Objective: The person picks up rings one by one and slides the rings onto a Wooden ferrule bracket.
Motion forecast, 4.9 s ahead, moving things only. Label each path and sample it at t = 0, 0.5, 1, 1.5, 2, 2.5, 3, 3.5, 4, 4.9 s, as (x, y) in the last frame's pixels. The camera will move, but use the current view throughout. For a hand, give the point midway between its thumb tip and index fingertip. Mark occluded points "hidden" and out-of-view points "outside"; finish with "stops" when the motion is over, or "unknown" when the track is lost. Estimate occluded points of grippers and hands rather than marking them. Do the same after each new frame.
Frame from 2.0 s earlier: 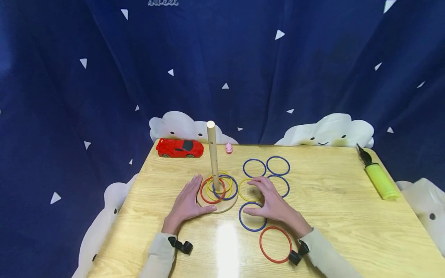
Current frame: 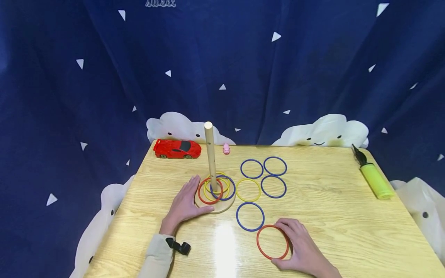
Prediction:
red plastic ring: (273, 242) (277, 241) (280, 214) (269, 190) (256, 166) (235, 138) (215, 140) (217, 171) (219, 190) (219, 194)
right hand: (274, 243) (278, 241) (282, 214) (272, 191) (259, 167) (239, 138) (219, 141) (220, 171) (220, 190) (239, 189)

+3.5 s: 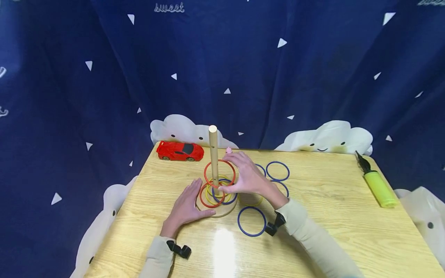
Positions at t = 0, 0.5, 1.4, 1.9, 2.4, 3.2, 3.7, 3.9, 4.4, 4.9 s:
red plastic ring: (220, 174) (221, 193) stops
blue plastic ring: (276, 192) (276, 192) (276, 192) (276, 192) (276, 192) (276, 192) (276, 194) (276, 194) (277, 193) (274, 182)
right hand: (223, 174) (223, 194) (242, 193) (265, 191) (279, 192) (279, 193) (280, 195) (280, 195) (279, 195) (278, 184)

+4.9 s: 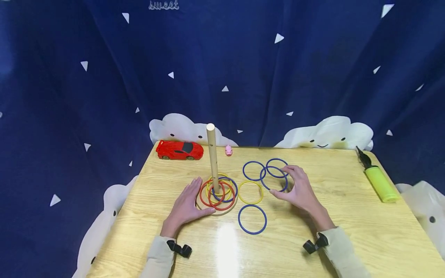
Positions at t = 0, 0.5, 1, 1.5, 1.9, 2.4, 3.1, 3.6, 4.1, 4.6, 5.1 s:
blue plastic ring: (274, 179) (258, 149) (235, 131) (222, 129) (219, 145) (219, 168) (217, 184) stops
right hand: (278, 181) (264, 152) (241, 131) (227, 131) (224, 146) (223, 168) (220, 184) (234, 177) (264, 171) (281, 168) (279, 169)

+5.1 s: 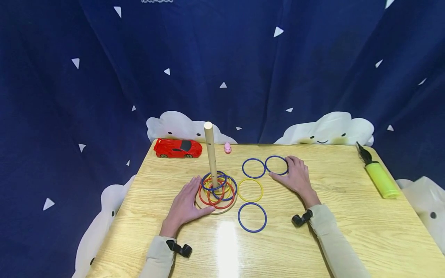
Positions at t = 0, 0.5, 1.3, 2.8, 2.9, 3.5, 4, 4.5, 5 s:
blue plastic ring: (277, 165) (277, 167) (276, 167) (240, 119) (232, 121) (214, 151) (217, 181) (219, 190) (221, 194)
right hand: (279, 166) (280, 169) (279, 169) (244, 124) (238, 125) (219, 153) (221, 182) (222, 190) (232, 194)

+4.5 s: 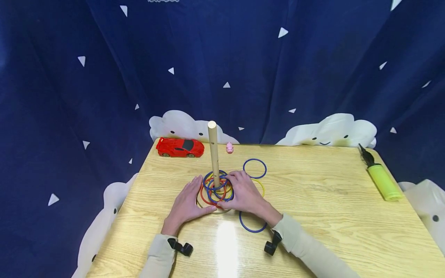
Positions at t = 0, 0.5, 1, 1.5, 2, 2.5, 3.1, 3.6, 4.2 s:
blue plastic ring: (253, 217) (253, 217) (253, 217) (254, 217) (253, 219) (253, 221) (254, 220) (255, 215) (255, 184)
right hand: (224, 190) (234, 193) (248, 207) (257, 218) (256, 220) (256, 223) (257, 221) (258, 217) (260, 184)

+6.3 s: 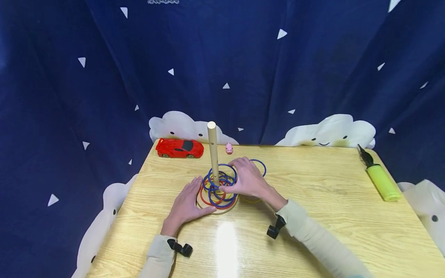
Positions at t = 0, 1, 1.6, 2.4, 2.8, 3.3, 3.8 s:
right hand: (227, 177) (236, 185) (252, 192) (253, 193) (255, 195) (255, 195) (258, 185)

